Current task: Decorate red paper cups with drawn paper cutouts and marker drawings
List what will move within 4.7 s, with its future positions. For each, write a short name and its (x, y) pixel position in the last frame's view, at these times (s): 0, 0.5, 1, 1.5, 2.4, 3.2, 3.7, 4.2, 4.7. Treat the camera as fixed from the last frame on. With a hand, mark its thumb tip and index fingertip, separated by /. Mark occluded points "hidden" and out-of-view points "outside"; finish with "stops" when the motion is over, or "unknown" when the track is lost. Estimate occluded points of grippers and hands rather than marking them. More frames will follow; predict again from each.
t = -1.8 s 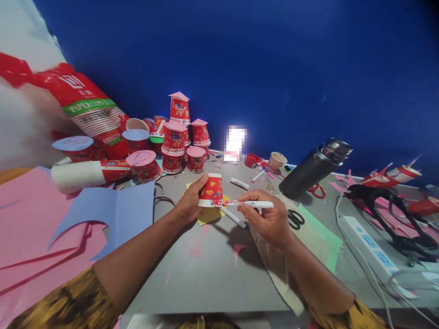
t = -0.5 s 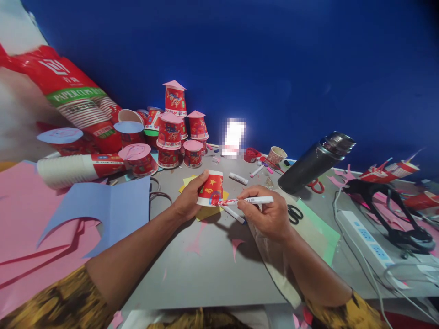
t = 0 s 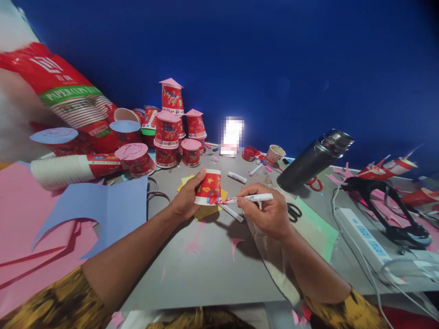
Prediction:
red paper cup with yellow stars: (209, 187) (209, 187) (209, 188) (211, 189) (208, 187) (200, 181) (194, 174) (197, 177) (200, 181)
white marker with red-stained tip: (246, 198) (246, 199) (249, 197) (246, 201) (255, 190) (246, 180) (238, 185) (256, 179) (263, 170)
left hand: (208, 168)/(217, 179) (206, 168)/(219, 178) (206, 168)/(219, 176) (209, 170)/(220, 180) (204, 168)/(217, 177) (190, 163)/(209, 168) (180, 158)/(204, 161) (187, 161)/(207, 164) (193, 164)/(210, 167)
right hand: (238, 199)/(237, 203) (239, 198)/(239, 202) (240, 197)/(240, 201) (237, 201)/(235, 204) (245, 191)/(244, 195) (250, 184)/(246, 182) (243, 190)/(239, 188) (255, 181)/(253, 181) (265, 172)/(265, 172)

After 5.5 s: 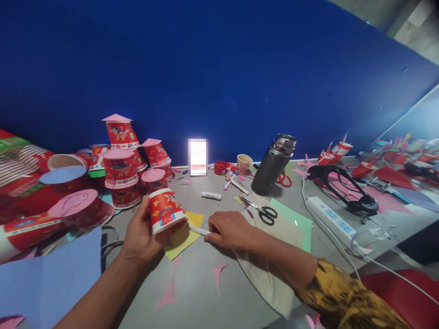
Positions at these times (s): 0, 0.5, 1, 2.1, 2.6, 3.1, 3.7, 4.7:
red paper cup with yellow stars: (166, 211) (171, 213) (179, 218) (178, 222) (178, 225) (178, 225) (179, 224) (183, 222)
white marker with blue end: (204, 232) (213, 204) (206, 217) (191, 242) (194, 235) (193, 241) (195, 234) (201, 229)
left hand: (151, 199)/(171, 195) (161, 197)/(180, 198) (174, 199)/(184, 206) (175, 204)/(183, 211) (177, 205)/(185, 212) (177, 205)/(185, 211) stops
right hand: (204, 241)/(211, 238) (218, 205)/(218, 202) (208, 215)/(209, 216) (198, 236)/(195, 239) (200, 231)/(197, 234) (198, 234)/(196, 235) (200, 230)/(196, 232) (203, 226)/(200, 227)

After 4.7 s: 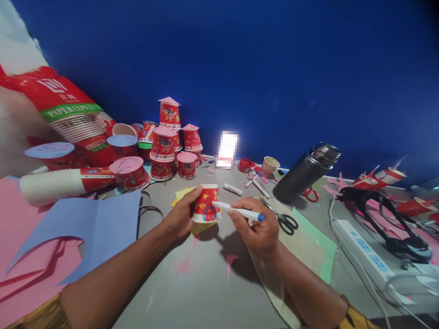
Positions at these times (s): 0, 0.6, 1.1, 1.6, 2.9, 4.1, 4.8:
right hand: (232, 210)/(230, 211) (233, 210)/(230, 211) (236, 208)/(234, 210) (238, 208)/(235, 210) (240, 208)/(237, 213) (239, 208)/(238, 211) (237, 211)/(238, 217)

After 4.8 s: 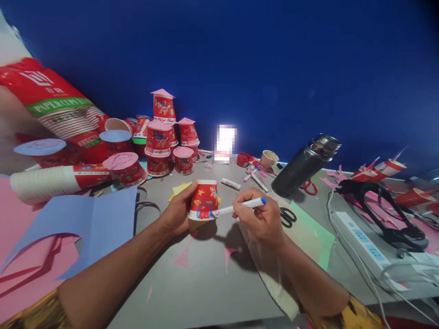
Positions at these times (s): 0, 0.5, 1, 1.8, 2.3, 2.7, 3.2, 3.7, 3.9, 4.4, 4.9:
white marker with blue end: (239, 207) (242, 201) (240, 201) (236, 206) (235, 215) (240, 206) (234, 212) (247, 188) (236, 185) (230, 191) (226, 197)
left hand: (198, 182)/(216, 186) (201, 185)/(216, 188) (205, 184)/(213, 190) (209, 186)/(211, 192) (209, 186)/(213, 191) (208, 185)/(212, 190) (208, 185)/(212, 190) (199, 182)/(213, 185) (196, 180)/(213, 183) (194, 176)/(210, 180) (195, 178)/(207, 181)
right hand: (234, 205)/(235, 212) (236, 200)/(235, 201) (234, 201)/(233, 204) (230, 207)/(228, 210) (230, 212)/(229, 219) (233, 204)/(233, 210) (228, 212)/(228, 217) (248, 185)/(244, 188) (239, 186)/(237, 186) (230, 197)/(229, 191) (228, 200)/(227, 196)

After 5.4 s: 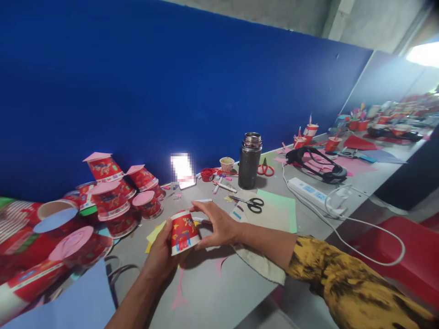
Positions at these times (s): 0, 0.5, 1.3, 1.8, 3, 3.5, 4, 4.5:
red paper cup with yellow stars: (183, 232) (186, 237) (188, 232) (164, 218) (180, 225) (181, 224) stops
white marker with blue end: hidden hidden hidden (204, 220) (204, 208) stops
left hand: (177, 218)/(186, 214) (180, 217)/(188, 219) (186, 249)/(177, 217) (172, 231)/(151, 212) (180, 237)/(166, 216) (182, 238)/(166, 218) (177, 238)/(165, 215) (178, 241)/(167, 212)
right hand: (194, 256)/(190, 201) (194, 260)/(184, 207) (197, 255)/(187, 203) (204, 231)/(208, 222) (209, 208)/(211, 209) (209, 208)/(210, 209) (209, 209)/(210, 209) (208, 214)/(209, 215)

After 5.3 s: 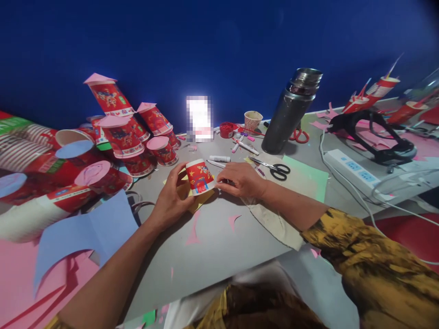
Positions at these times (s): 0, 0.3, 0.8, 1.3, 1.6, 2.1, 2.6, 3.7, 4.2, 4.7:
red paper cup with yellow stars: (200, 177) (200, 178) (201, 178) (195, 176) (188, 171) (188, 172) (189, 175) (187, 172) (210, 174) (211, 201)
white marker with red-stained tip: (246, 147) (246, 147) (246, 147) (246, 147) (246, 147) (243, 144) (240, 144) (213, 153) (218, 149) (210, 167)
white marker with blue end: (221, 182) (220, 182) (218, 181) (216, 181) (219, 164) (220, 166) (220, 166) hidden hidden hidden
left hand: (198, 194)/(189, 163) (199, 193)/(190, 164) (199, 195)/(191, 165) (193, 190)/(182, 163) (191, 185)/(174, 159) (186, 189)/(177, 161) (190, 189)/(176, 158) (196, 187)/(173, 167) (191, 196)/(184, 164) (197, 220)/(209, 174)
right hand: (214, 186)/(218, 185) (213, 189)/(217, 187) (213, 189)/(218, 187) (215, 184)/(218, 184) (221, 171)/(223, 171) (242, 145)/(245, 143) (245, 146)/(246, 145) (212, 174)/(212, 174) (221, 164)/(228, 170) (217, 179)/(221, 182)

